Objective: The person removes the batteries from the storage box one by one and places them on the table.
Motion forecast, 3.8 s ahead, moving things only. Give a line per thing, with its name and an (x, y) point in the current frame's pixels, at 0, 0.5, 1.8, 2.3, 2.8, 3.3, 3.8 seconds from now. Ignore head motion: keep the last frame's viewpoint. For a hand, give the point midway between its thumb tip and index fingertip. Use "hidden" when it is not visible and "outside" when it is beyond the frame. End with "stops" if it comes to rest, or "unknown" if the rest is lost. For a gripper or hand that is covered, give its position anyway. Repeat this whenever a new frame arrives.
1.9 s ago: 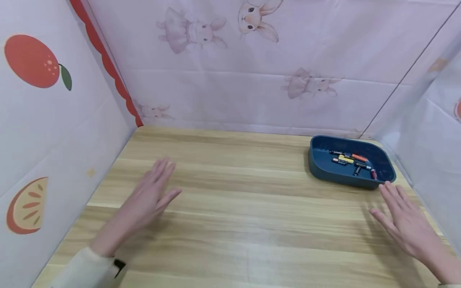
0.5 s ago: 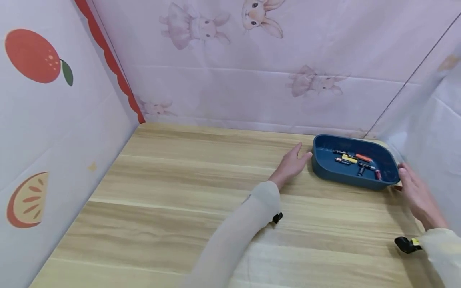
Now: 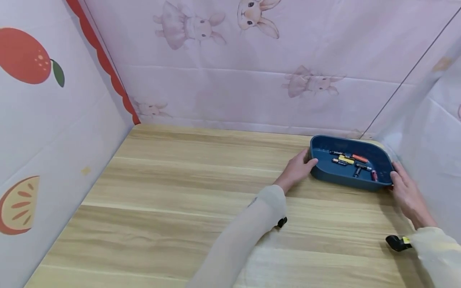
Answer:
dark blue storage box: (352, 163) (347, 164) (317, 175) (306, 179) (293, 185) (280, 191) (266, 197)
left hand: (310, 151) (305, 152) (273, 162) (262, 166) (250, 175) (237, 182) (223, 191)
right hand: (390, 165) (386, 168) (352, 179) (340, 187) (326, 195) (313, 201) (301, 205)

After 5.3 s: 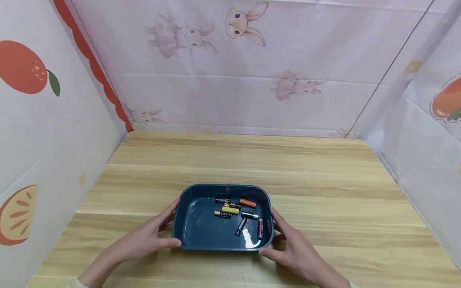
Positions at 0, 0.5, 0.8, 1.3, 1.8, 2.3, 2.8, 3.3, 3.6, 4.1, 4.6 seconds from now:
yellow battery: (230, 210) (230, 210) (230, 210) (230, 210) (230, 210) (230, 210) (225, 212) (223, 214) (222, 207) (242, 185) (263, 168)
right hand: (259, 224) (254, 226) (254, 224) (252, 202) (239, 209) (227, 210) (221, 212) (221, 216) (219, 211) (237, 191) (259, 175)

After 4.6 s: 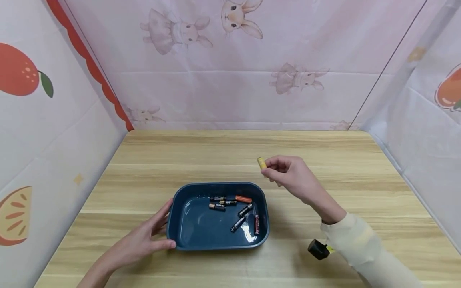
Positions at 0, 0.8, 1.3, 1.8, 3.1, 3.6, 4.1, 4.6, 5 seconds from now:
yellow battery: (262, 164) (275, 171) (267, 178) stops
right hand: (258, 171) (270, 175) (264, 182) (263, 185) (265, 180) (245, 183) (219, 201) (215, 209) (215, 210)

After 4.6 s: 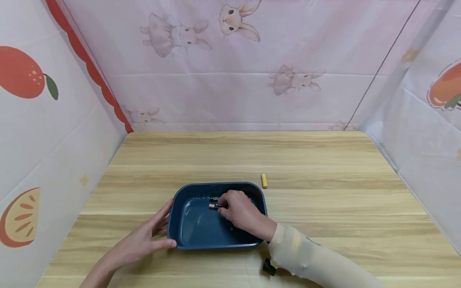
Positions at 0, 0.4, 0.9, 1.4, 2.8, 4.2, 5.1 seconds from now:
black and copper battery: (216, 206) (216, 208) (215, 209) (216, 202) (288, 160) (277, 180) (273, 180)
right hand: (215, 208) (215, 210) (215, 214) (214, 204) (281, 160) (272, 180) (269, 182)

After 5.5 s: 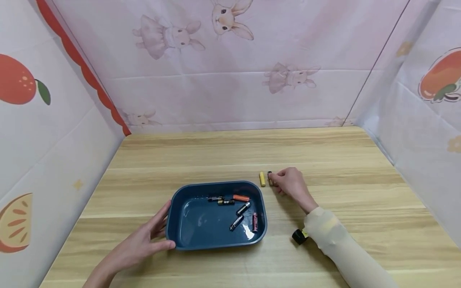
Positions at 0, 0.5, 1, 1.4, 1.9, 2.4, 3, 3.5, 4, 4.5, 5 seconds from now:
black and gold battery: (226, 202) (226, 202) (226, 202) (226, 202) (223, 204) (223, 208) (215, 201) (249, 176) (288, 162) (291, 174) (283, 177)
right hand: (268, 179) (269, 170) (243, 174) (226, 191) (219, 202) (220, 208) (210, 204) (243, 178) (279, 163) (284, 173) (278, 181)

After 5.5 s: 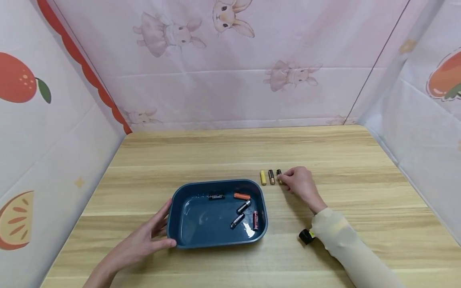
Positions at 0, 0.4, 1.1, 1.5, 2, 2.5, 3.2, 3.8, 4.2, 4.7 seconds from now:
black and silver battery: (216, 196) (216, 196) (216, 196) (216, 196) (216, 196) (216, 196) (215, 199) (218, 209) (212, 202) (235, 167)
right hand: (275, 179) (275, 179) (278, 177) (279, 177) (274, 166) (228, 183) (213, 198) (217, 208) (210, 204) (230, 170)

